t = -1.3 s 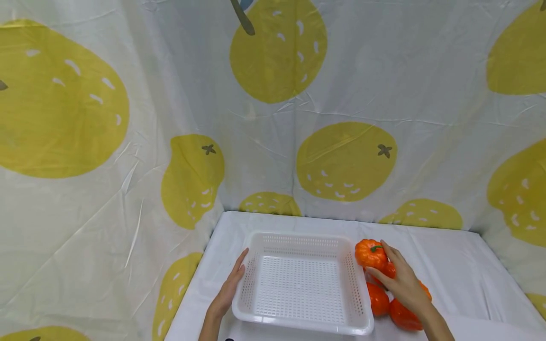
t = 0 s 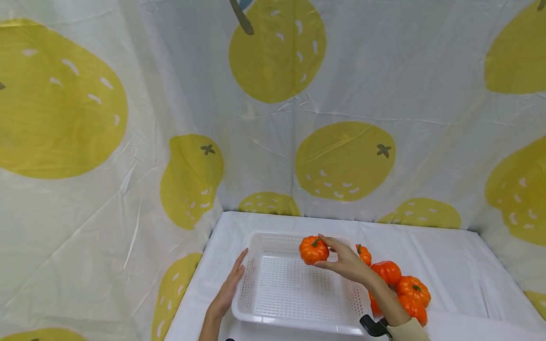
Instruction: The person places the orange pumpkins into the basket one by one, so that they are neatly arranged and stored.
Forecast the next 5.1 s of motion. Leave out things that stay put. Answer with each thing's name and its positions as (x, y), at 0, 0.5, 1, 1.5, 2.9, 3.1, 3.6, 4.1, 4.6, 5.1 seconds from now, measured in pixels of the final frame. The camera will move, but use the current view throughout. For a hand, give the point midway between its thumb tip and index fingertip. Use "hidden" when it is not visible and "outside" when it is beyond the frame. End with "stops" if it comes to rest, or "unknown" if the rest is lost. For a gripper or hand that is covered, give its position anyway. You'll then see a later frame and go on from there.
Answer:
small orange pumpkin: (314, 250) (294, 252) (281, 264) (274, 264) (269, 263) stops
right hand: (322, 250) (302, 253) (291, 262) (282, 262) (282, 262) (287, 257) (324, 240) (389, 256) (434, 283) (434, 291)

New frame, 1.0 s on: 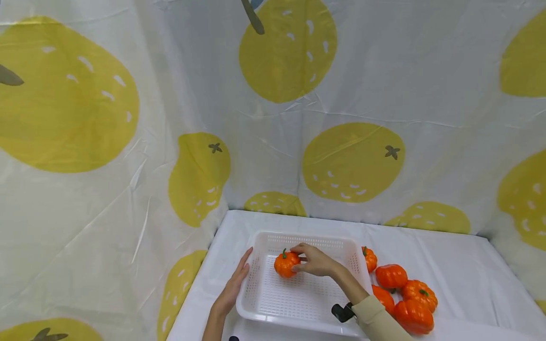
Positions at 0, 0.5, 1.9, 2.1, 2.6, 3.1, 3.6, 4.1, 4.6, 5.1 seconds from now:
small orange pumpkin: (287, 264) (279, 264) (274, 262) stops
right hand: (296, 263) (288, 262) (286, 262) (292, 257) (330, 241) (395, 258) (441, 287) (441, 295) (433, 296) (436, 295)

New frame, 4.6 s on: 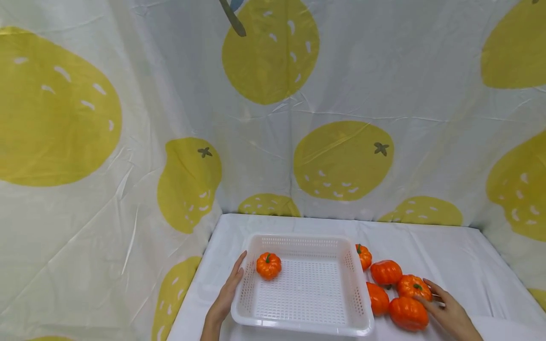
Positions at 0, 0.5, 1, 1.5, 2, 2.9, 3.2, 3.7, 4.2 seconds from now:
small orange pumpkin: (415, 289) (418, 286) (417, 285) (417, 275) (414, 267) (382, 245) (365, 244) (334, 236) (313, 241)
right hand: (428, 291) (431, 289) (431, 291) (432, 277) (430, 268) (398, 247) (380, 244) (349, 236) (326, 239)

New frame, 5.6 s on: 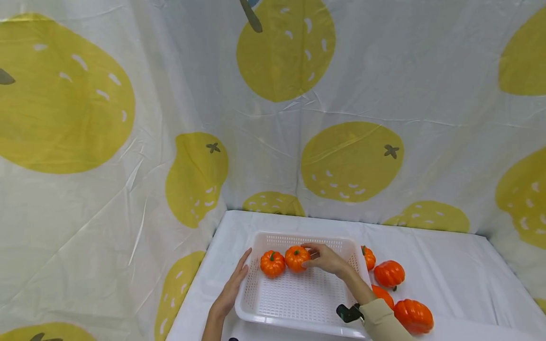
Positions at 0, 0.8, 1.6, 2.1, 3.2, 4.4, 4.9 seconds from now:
right hand: (307, 258) (308, 265) (336, 249) (367, 249) (420, 302) (426, 297) (430, 298)

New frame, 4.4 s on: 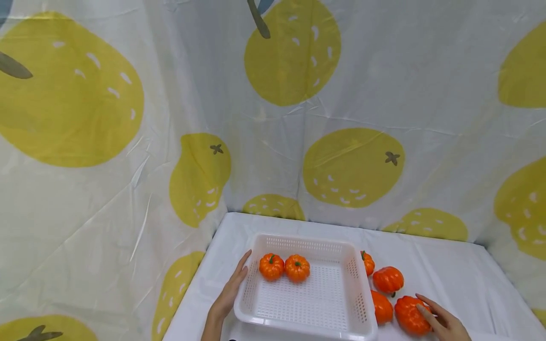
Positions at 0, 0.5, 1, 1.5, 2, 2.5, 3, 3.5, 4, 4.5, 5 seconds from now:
small orange pumpkin: (413, 315) (417, 313) (416, 315) (418, 312) (419, 304) (419, 312) (420, 312) (415, 301) (408, 273) (389, 256) (359, 247)
right hand: (424, 303) (428, 305) (424, 307) (426, 308) (428, 302) (427, 312) (432, 318) (427, 300) (421, 270) (400, 255) (370, 246)

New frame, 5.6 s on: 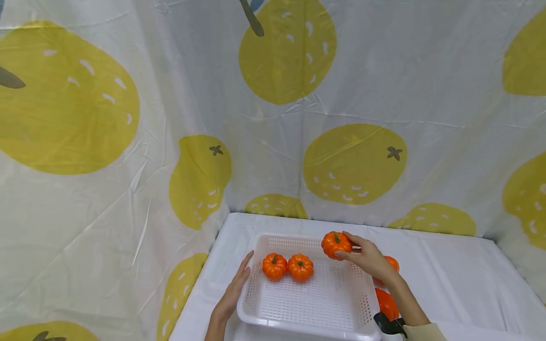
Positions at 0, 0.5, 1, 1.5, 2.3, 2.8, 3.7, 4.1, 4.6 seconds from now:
small orange pumpkin: (337, 245) (325, 254) (326, 265) (327, 269) stops
right hand: (346, 243) (332, 254) (332, 264) (333, 268) (338, 269) (359, 249) (401, 262) (400, 267) (402, 268)

